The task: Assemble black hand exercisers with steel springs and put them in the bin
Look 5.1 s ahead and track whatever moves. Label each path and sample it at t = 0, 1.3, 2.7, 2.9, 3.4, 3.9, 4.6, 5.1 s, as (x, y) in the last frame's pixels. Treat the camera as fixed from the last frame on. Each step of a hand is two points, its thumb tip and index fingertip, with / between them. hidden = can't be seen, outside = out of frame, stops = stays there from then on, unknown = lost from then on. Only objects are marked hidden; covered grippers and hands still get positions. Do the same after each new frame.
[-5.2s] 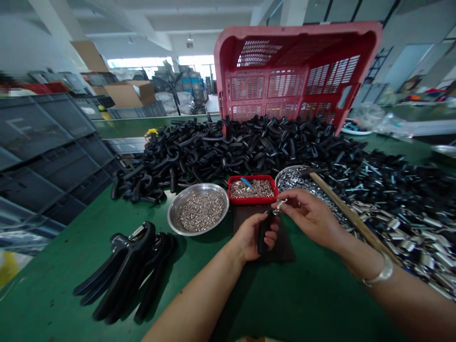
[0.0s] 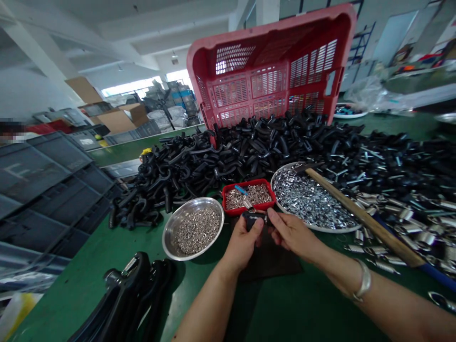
black slotted exerciser handle: (251, 223) (252, 236) (260, 226) (260, 226) (260, 226) (260, 226) (261, 229) (251, 232)
steel spring: (249, 204) (259, 218) (274, 226) stops
adjusting screw with black knob: (264, 219) (265, 237) (265, 234) stops
wooden-handled hammer: (353, 208) (353, 208) (357, 205) (340, 219) (337, 224) (332, 226) (319, 224) (309, 251)
left hand: (261, 219)/(260, 218) (275, 250)/(267, 233) (247, 199)/(243, 201) (254, 210)/(253, 203) (264, 213)/(260, 215) (264, 212)/(259, 214) (270, 237)/(257, 214) (270, 248)/(253, 222)
right hand: (269, 213)/(270, 233) (270, 225)/(263, 220) (342, 205)/(341, 202) (334, 223)/(329, 210) (328, 228)/(325, 213) (325, 234)/(321, 217) (332, 254)/(319, 225) (340, 273)/(319, 237)

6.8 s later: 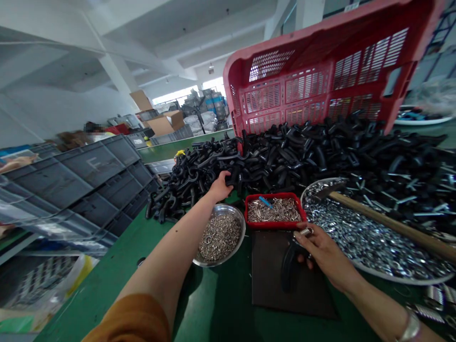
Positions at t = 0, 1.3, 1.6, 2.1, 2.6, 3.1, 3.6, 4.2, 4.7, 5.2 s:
black slotted exerciser handle: (289, 263) (298, 275) (295, 279) (297, 287) (293, 271) (286, 270) (272, 275) stops
steel spring: (306, 233) (305, 245) (304, 246) (303, 259) (298, 254) (293, 249) (296, 253) stops
black curved exerciser handle: (231, 179) (296, 247) (291, 250) (291, 256) (288, 248) (284, 245) (287, 250) stops
left hand: (234, 186)/(232, 179) (285, 233)/(293, 243) (284, 238)/(292, 248) (286, 243)/(294, 255) (322, 288)/(285, 234) (309, 297)/(282, 229) (280, 230)/(269, 215) (271, 205)/(269, 204) (278, 252)/(279, 250) (284, 244)/(278, 242)
right hand: (296, 232)/(297, 229) (292, 247)/(291, 238) (293, 253)/(283, 238) (291, 264)/(281, 238) (287, 246)/(281, 223) (292, 217)/(290, 215) (293, 212)/(291, 212) (296, 217)/(295, 219) (306, 243)/(301, 245) (306, 242)/(302, 246)

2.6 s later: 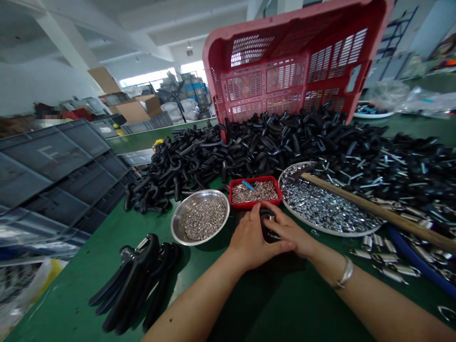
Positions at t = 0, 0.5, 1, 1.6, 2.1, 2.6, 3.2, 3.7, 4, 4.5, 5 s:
black slotted exerciser handle: (269, 235) (265, 237) (253, 242) (253, 242) (253, 242) (253, 242) (253, 242) (253, 242) (253, 242) (262, 243) (261, 238)
wooden-handled hammer: (367, 206) (367, 206) (367, 206) (367, 206) (367, 206) (367, 206) (367, 206) (367, 206) (367, 206) (367, 206) (352, 198)
left hand: (291, 245)/(264, 209) (282, 256)/(262, 207) (260, 207)/(251, 196) (253, 187)/(251, 187) (258, 225)/(259, 224) (263, 218)/(258, 218) (265, 225)/(260, 223) (266, 226)/(261, 225) (267, 226)/(261, 225) (280, 261)/(260, 211) (279, 260)/(261, 213)
right hand: (265, 218)/(261, 201) (270, 195)/(269, 195) (272, 192)/(270, 192) (274, 195)/(273, 197) (282, 216)/(278, 218) (281, 215)/(278, 219) (282, 215)/(278, 217) (277, 217)/(274, 220) (276, 217)/(274, 217) (285, 229)/(275, 218) (350, 201)/(353, 199)

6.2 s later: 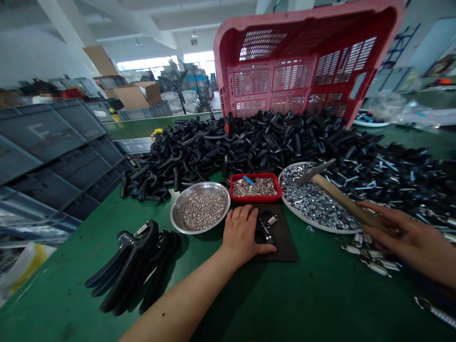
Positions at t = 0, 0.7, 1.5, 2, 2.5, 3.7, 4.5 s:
black slotted exerciser handle: (260, 233) (255, 227) (254, 220) (249, 219) (250, 218) (251, 218) (245, 222)
adjusting screw with black knob: (269, 237) (264, 214) (257, 218) (257, 216) (256, 216) (256, 216) (251, 208)
wooden-handled hammer: (354, 209) (372, 209) stops
black curved exerciser handle: (262, 214) (267, 239) (267, 244) (266, 245) (263, 246) (262, 247) (263, 238)
small blue-handled pick tool: (249, 181) (249, 181) (247, 179) (277, 168) (291, 205) (287, 203) (259, 166)
left hand: (276, 249)/(260, 210) (259, 196)/(262, 222) (263, 221)/(252, 206) (258, 222)/(250, 205) (258, 221)/(252, 207) (258, 221)/(253, 207) (220, 210)/(216, 208)
right hand: (364, 230)/(358, 204) (280, 215)/(273, 212) (249, 183)/(248, 180) (266, 175)/(270, 173) (274, 212)/(283, 207) (270, 213)/(280, 207) (253, 181)/(257, 179)

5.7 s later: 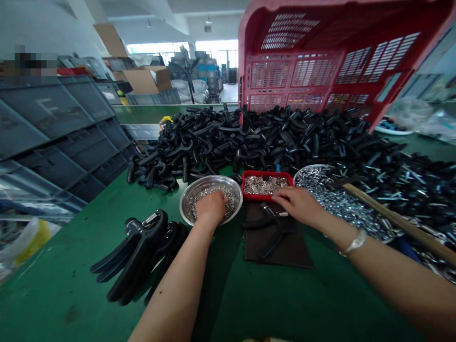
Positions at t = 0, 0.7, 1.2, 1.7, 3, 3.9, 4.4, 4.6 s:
black slotted exerciser handle: (259, 222) (270, 219) (270, 219) (264, 218) (276, 250) (272, 260) stops
black curved exerciser handle: (275, 240) (276, 237) (275, 238) (270, 241) (263, 226) (279, 223) (288, 222) (288, 222)
left hand: (225, 199)/(223, 201) (267, 214)/(269, 210) (267, 214)/(270, 213) (266, 197)/(263, 204) (239, 230)/(243, 225) (226, 239)/(228, 233) (229, 237)/(231, 233) (230, 238)/(231, 235)
right hand: (272, 197)/(271, 201) (296, 212)/(291, 212) (299, 217)/(293, 217) (274, 209)/(269, 204) (278, 225)/(266, 223) (241, 234)/(240, 232) (238, 233)/(237, 235) (257, 222)/(258, 225)

